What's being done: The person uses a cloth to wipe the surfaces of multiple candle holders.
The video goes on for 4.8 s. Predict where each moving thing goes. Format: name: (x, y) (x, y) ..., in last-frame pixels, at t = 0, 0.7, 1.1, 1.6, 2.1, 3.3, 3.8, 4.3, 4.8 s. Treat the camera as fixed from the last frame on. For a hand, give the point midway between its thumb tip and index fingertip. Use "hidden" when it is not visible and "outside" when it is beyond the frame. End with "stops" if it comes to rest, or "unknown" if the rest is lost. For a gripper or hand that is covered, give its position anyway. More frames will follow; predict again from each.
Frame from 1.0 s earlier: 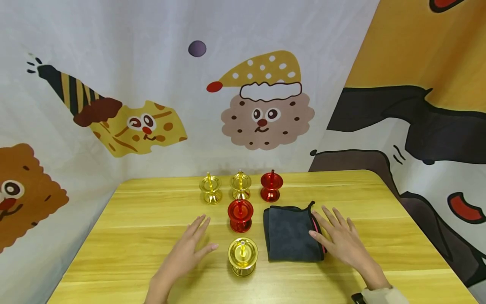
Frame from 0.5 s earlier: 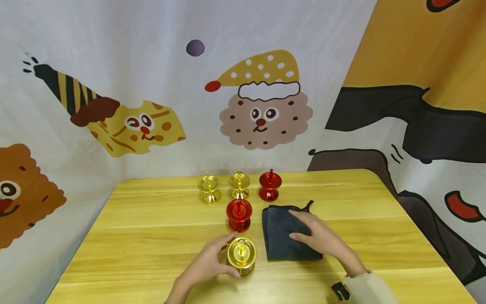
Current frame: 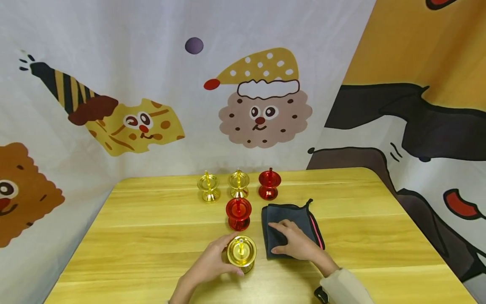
gold candle holder: (242, 254) (242, 253) (247, 249) (262, 230) (264, 225) (264, 225) (265, 225) (269, 230) (268, 233)
dark gray cloth: (290, 231) (291, 231) (290, 229) (293, 222) (285, 222) (282, 226) (286, 231) (296, 229) (290, 238)
left hand: (243, 253) (245, 253) (250, 246) (266, 226) (269, 222) (272, 224) stops
right hand: (271, 239) (273, 240) (280, 231) (293, 215) (279, 217) (272, 225) (276, 225) (287, 216) (275, 231)

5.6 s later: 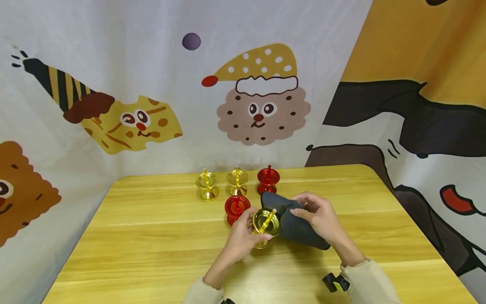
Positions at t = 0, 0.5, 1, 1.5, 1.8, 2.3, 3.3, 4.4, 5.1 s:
dark gray cloth: (295, 223) (284, 228) (286, 232) (284, 228) (286, 237) (287, 231) (288, 237) (291, 233) (288, 233)
left hand: (266, 222) (265, 221) (266, 218) (268, 222) (263, 217) (266, 222) (264, 219) (264, 223) (257, 207)
right hand: (291, 209) (276, 227) (277, 224) (279, 225) (277, 222) (279, 222) (280, 221) (284, 220) (279, 219)

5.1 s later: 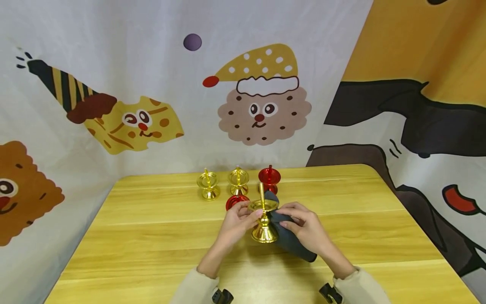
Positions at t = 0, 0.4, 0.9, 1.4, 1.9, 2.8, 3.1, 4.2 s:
left hand: (258, 207) (268, 221) (272, 224) (270, 224) (270, 226) (269, 222) (271, 219) (271, 224)

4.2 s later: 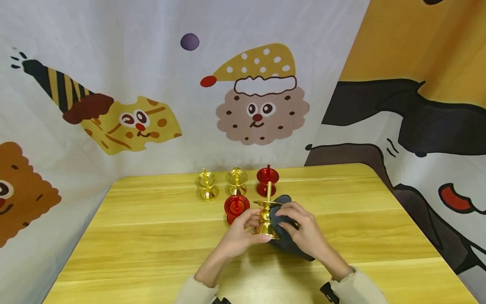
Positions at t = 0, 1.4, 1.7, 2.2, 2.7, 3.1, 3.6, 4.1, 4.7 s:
gold candle holder: (266, 218) (242, 244) (239, 249) stops
red candle holder: (237, 209) (237, 209) (237, 209) (237, 209) (237, 209) (237, 211) (233, 209) (229, 196) (268, 206)
dark gray cloth: (286, 232) (307, 219) (308, 221) (307, 222) (305, 227) (304, 231) (304, 232) (305, 225) (309, 212)
left hand: (269, 224) (242, 240) (237, 246) (236, 246) (228, 209) (236, 206) (233, 205) (230, 190) (271, 200)
right hand: (280, 221) (312, 205) (314, 206) (311, 209) (307, 215) (302, 220) (302, 220) (304, 212) (310, 189)

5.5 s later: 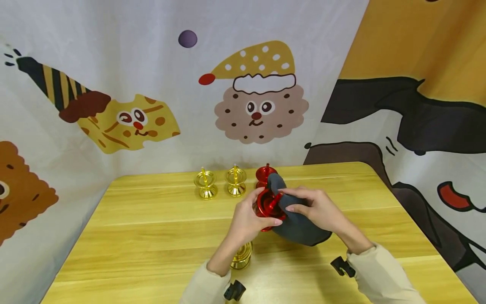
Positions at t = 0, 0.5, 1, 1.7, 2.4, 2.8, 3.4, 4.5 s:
red candle holder: (268, 209) (267, 210) (269, 211) (269, 212) (270, 219) (270, 214) (265, 203) (272, 223)
dark gray cloth: (298, 218) (294, 222) (294, 226) (301, 226) (299, 230) (298, 227) (289, 218) (296, 234)
left hand: (275, 203) (276, 206) (277, 208) (275, 207) (276, 208) (278, 209) (270, 199) (276, 214)
right hand: (285, 201) (280, 208) (280, 209) (291, 197) (284, 211) (288, 206) (283, 211) (286, 218)

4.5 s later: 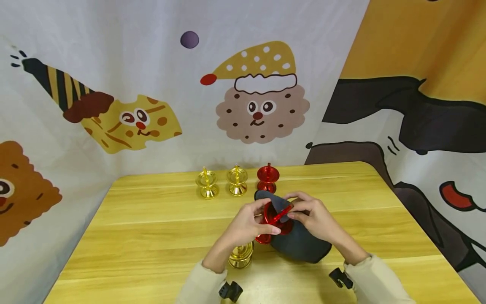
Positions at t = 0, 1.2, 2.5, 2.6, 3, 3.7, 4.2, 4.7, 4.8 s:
red candle holder: (273, 222) (268, 211) (269, 208) (269, 210) (266, 215) (258, 195) (265, 192) stops
dark gray cloth: (297, 233) (294, 232) (295, 224) (294, 230) (295, 234) (282, 226) stops
left hand: (277, 213) (271, 203) (270, 201) (269, 201) (268, 203) (254, 182) (265, 195) (263, 199) (264, 200)
right hand: (287, 218) (284, 210) (285, 203) (284, 206) (283, 207) (283, 207) (282, 200) stops

